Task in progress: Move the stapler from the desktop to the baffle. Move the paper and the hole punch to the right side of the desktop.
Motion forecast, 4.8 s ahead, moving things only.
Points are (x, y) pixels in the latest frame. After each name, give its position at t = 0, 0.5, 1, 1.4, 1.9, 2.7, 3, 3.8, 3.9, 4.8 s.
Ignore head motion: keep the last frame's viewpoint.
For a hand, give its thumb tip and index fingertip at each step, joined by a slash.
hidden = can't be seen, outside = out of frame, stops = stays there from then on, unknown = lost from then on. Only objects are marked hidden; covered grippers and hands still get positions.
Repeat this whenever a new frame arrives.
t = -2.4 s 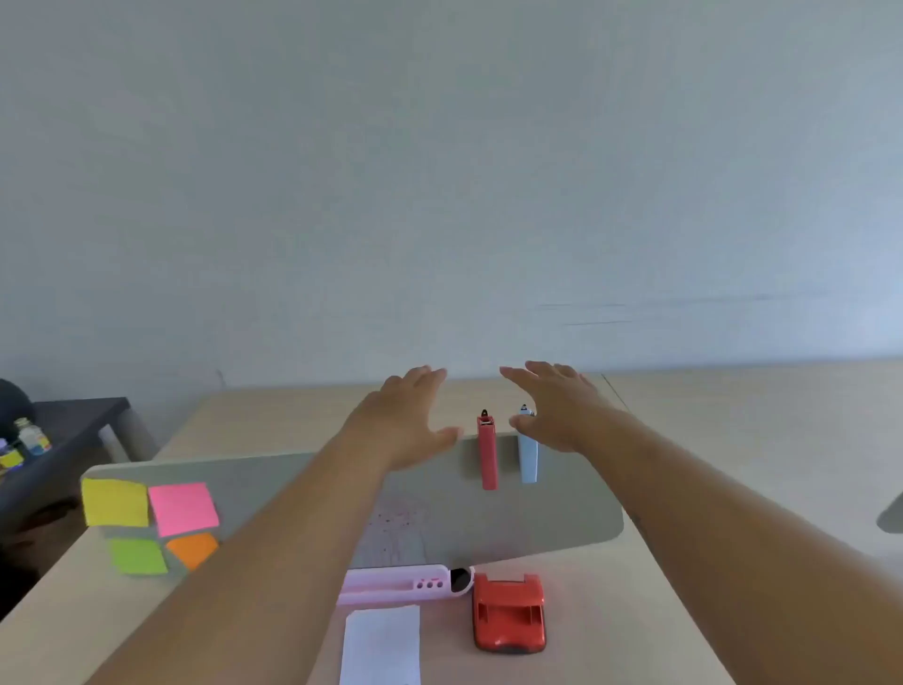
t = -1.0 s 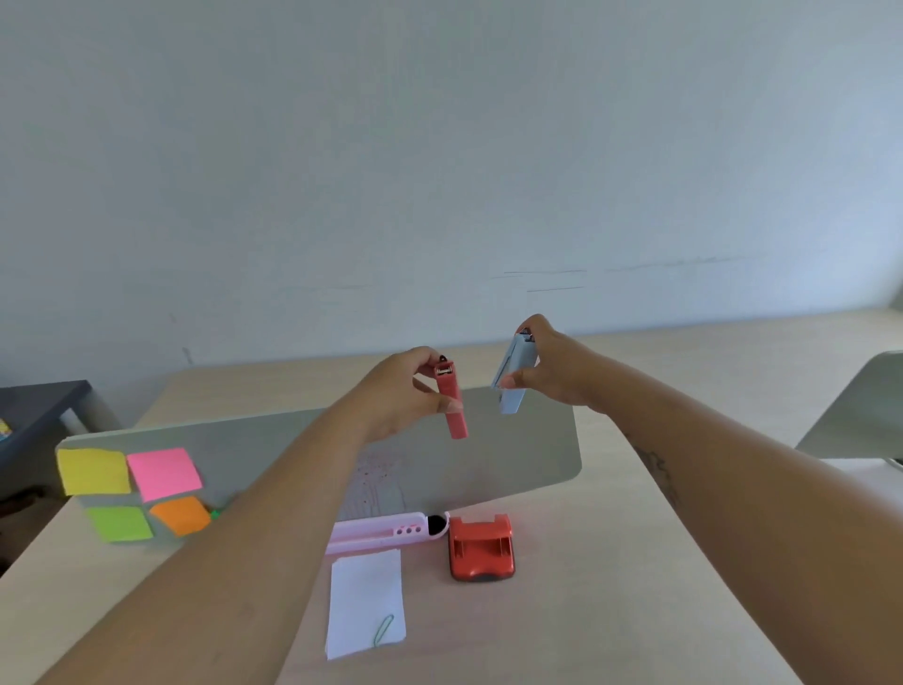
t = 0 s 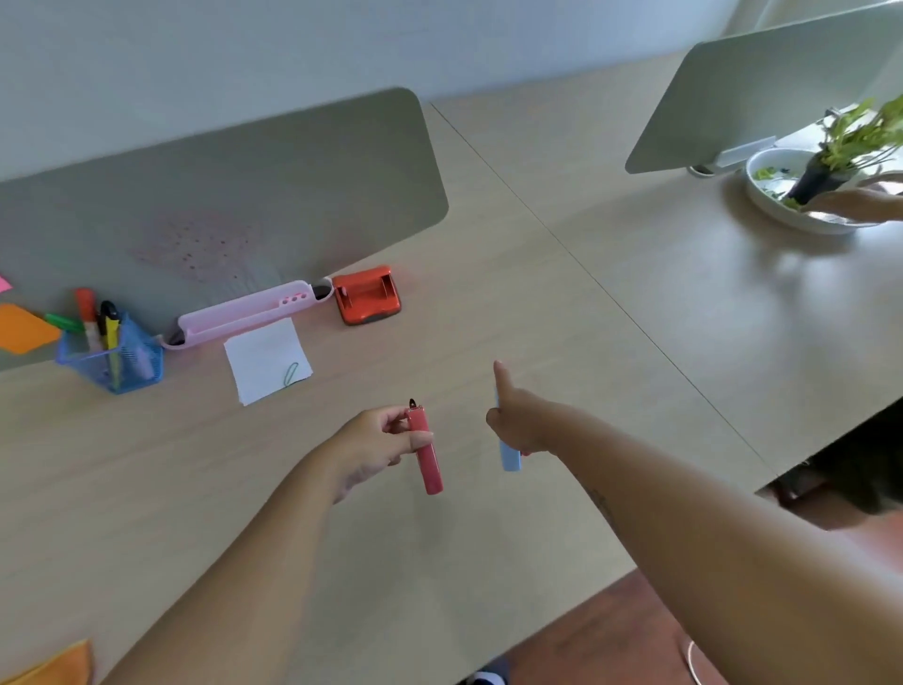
red stapler: (425, 449) (473, 512) (469, 508) (460, 487) (501, 504) (494, 508) stops
light blue stapler: (508, 446) (554, 532) (534, 549) (543, 483) (566, 493) stops
white paper with green clip: (268, 360) (268, 360) (268, 360) (268, 360) (268, 360) (268, 360) (268, 360) (262, 362) (265, 364) (446, 397)
red hole punch: (367, 295) (367, 295) (367, 295) (367, 295) (367, 295) (367, 295) (367, 295) (360, 303) (364, 312) (542, 394)
left hand: (429, 442)/(427, 428) (481, 487)/(479, 481) (476, 481)/(463, 459) (452, 481)/(460, 466) (507, 496)/(505, 481) (341, 390)/(322, 349) (343, 356)/(318, 317) (308, 345)/(277, 326) (310, 351)/(281, 328) (484, 429)/(475, 394)
right hand: (499, 410)/(501, 364) (546, 493)/(542, 467) (536, 501)/(533, 469) (534, 505)/(540, 459) (563, 514)/(559, 464) (411, 338)/(416, 287) (382, 315)/(384, 268) (335, 293)/(359, 285) (342, 298)/(366, 294) (531, 373)/(557, 379)

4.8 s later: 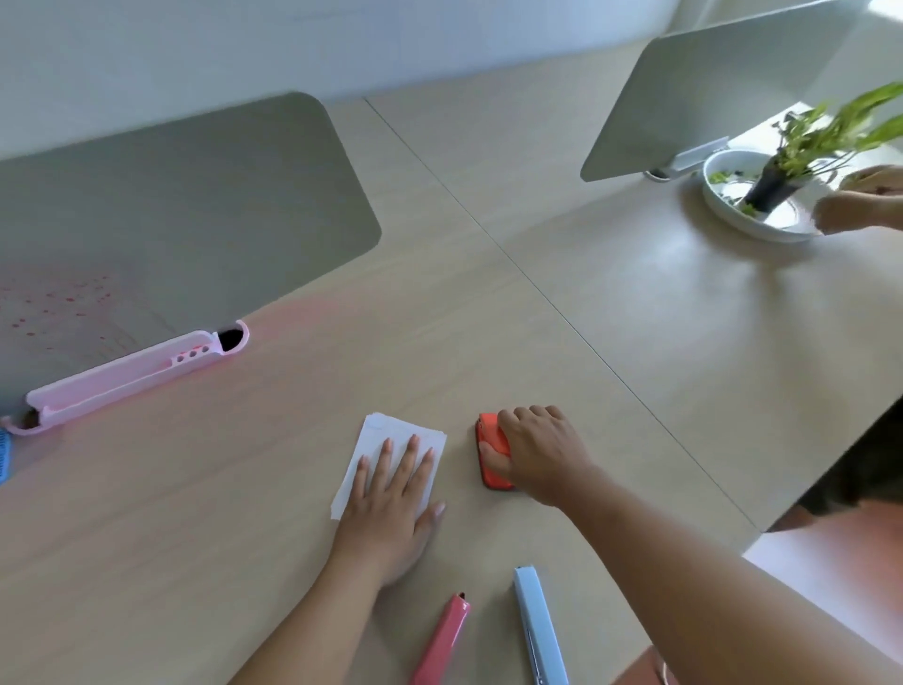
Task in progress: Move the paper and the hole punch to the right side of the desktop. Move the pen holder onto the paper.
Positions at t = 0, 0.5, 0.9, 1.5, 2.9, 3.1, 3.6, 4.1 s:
white paper with green clip: (388, 466) (457, 479) (468, 486) (437, 489) stops
red hole punch: (501, 451) (542, 465) (539, 477) (582, 471) stops
blue mesh pen holder with pens: outside outside outside outside outside outside (202, 428) (424, 419)
left hand: (435, 506)/(423, 458) (474, 527)/(458, 472) (478, 534)/(465, 479) (309, 516)/(283, 441) outside outside (130, 438)/(136, 441) (390, 424)/(390, 420)
right hand: (486, 440)/(517, 443) (536, 456)/(559, 461) (534, 468)/(561, 482) (384, 444)/(401, 401) outside outside (199, 427)/(210, 429) (438, 426)/(439, 425)

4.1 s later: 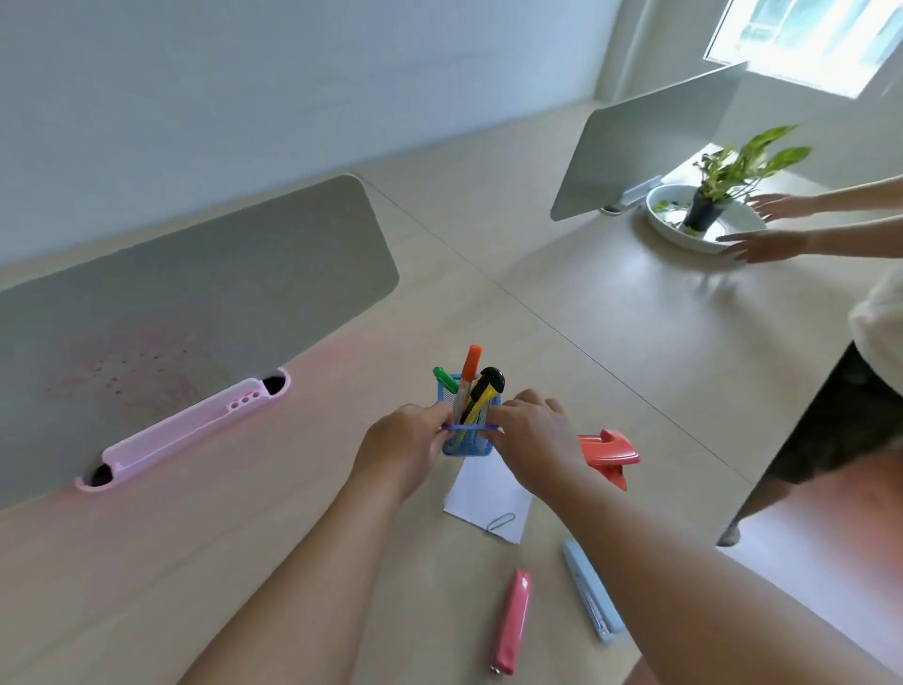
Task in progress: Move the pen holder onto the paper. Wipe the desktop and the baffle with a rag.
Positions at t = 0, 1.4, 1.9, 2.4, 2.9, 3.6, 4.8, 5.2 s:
blue mesh pen holder with pens: (467, 424) (509, 445) stops
orange rag: hidden hidden hidden outside outside outside (188, 500) (141, 341)
left hand: (448, 425)/(446, 422) (476, 524)/(457, 466) (344, 593)/(316, 540) outside outside outside (24, 507)/outside (80, 364)/(31, 309)
right hand: (486, 422)/(485, 423) (552, 474)/(570, 439) (472, 535)/(482, 523) outside outside outside (235, 500)/(226, 490) (190, 343)/(181, 337)

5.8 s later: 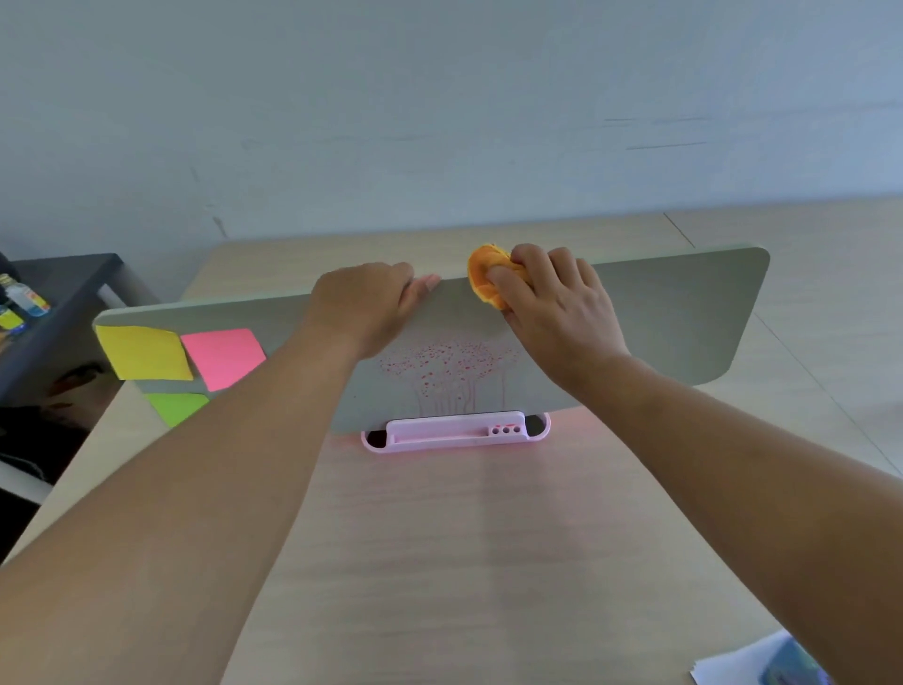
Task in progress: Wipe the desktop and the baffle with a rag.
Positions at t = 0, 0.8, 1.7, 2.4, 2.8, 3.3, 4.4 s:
orange rag: (491, 275) (486, 278) (504, 320) (506, 292) (507, 352) (453, 352) (463, 342)
left hand: (432, 275)/(389, 298) (389, 264)/(368, 295) (383, 260)/(370, 294) stops
right hand: (512, 292)/(506, 275) (512, 299)/(466, 278) (538, 333)/(487, 322) (531, 311)/(484, 294) (540, 357)/(493, 354) (480, 360)/(439, 353) (482, 352)/(439, 339)

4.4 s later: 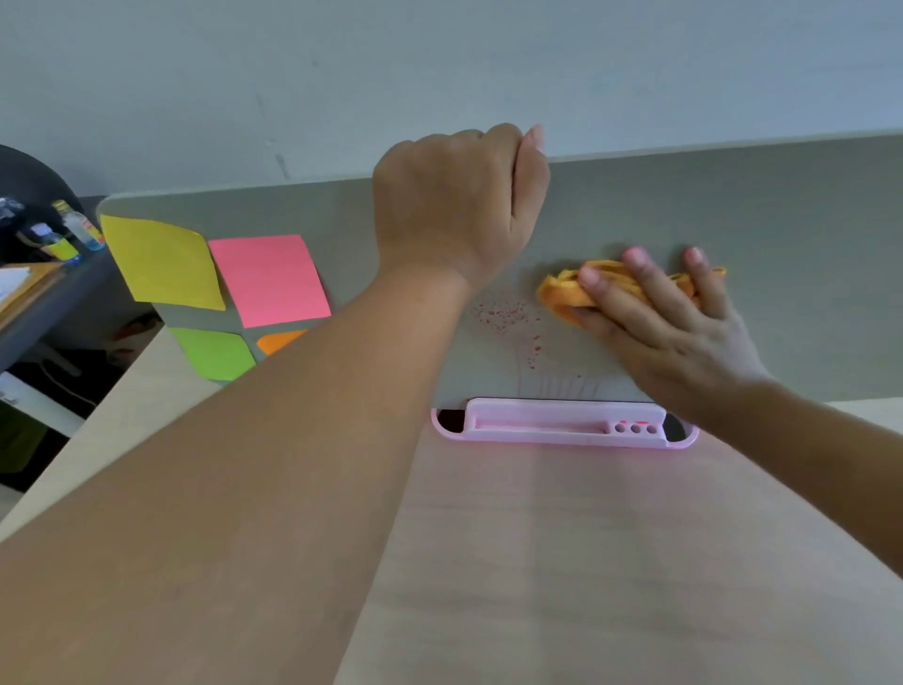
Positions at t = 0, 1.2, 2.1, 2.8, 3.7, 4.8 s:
orange rag: (618, 288) (546, 332) (570, 414) (584, 307) (505, 386) (447, 308)
left hand: (512, 130)/(483, 184) (514, 130)/(486, 185) (515, 176)/(449, 192) (434, 155)/(356, 193) (430, 153)/(359, 198) (425, 150)/(357, 195)
right hand: (632, 312)/(576, 282) (568, 353)/(513, 329) (612, 447)/(559, 417) (633, 321)/(580, 292) (522, 406)/(478, 383) (447, 330)/(411, 315)

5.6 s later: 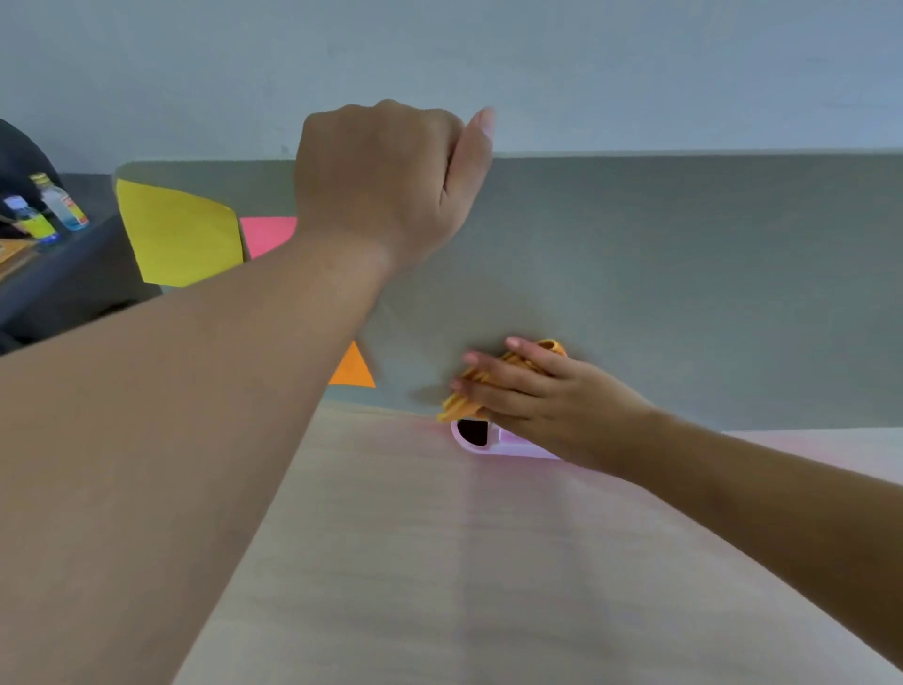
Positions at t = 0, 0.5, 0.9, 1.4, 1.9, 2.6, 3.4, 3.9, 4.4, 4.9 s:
orange rag: (497, 380) (518, 297) (636, 325) (484, 398) (476, 285) (519, 347) (595, 309) (630, 377) (711, 427) (756, 404)
left hand: (477, 105)/(412, 174) (478, 101)/(422, 164) (476, 103)/(419, 177) (476, 105)/(417, 178) (466, 101)/(426, 164) (463, 104)/(419, 169) (460, 101)/(416, 167) (604, 108)/(551, 176) (681, 96)/(615, 177) (757, 98)/(681, 175)
right hand: (513, 397)/(472, 376) (522, 322)/(484, 297) (667, 337)/(612, 315) (489, 415)/(462, 393) (478, 306)/(445, 279) (535, 366)/(502, 341) (652, 317)/(599, 299) (682, 379)/(632, 362) (770, 436)/(701, 422) (789, 416)/(739, 395)

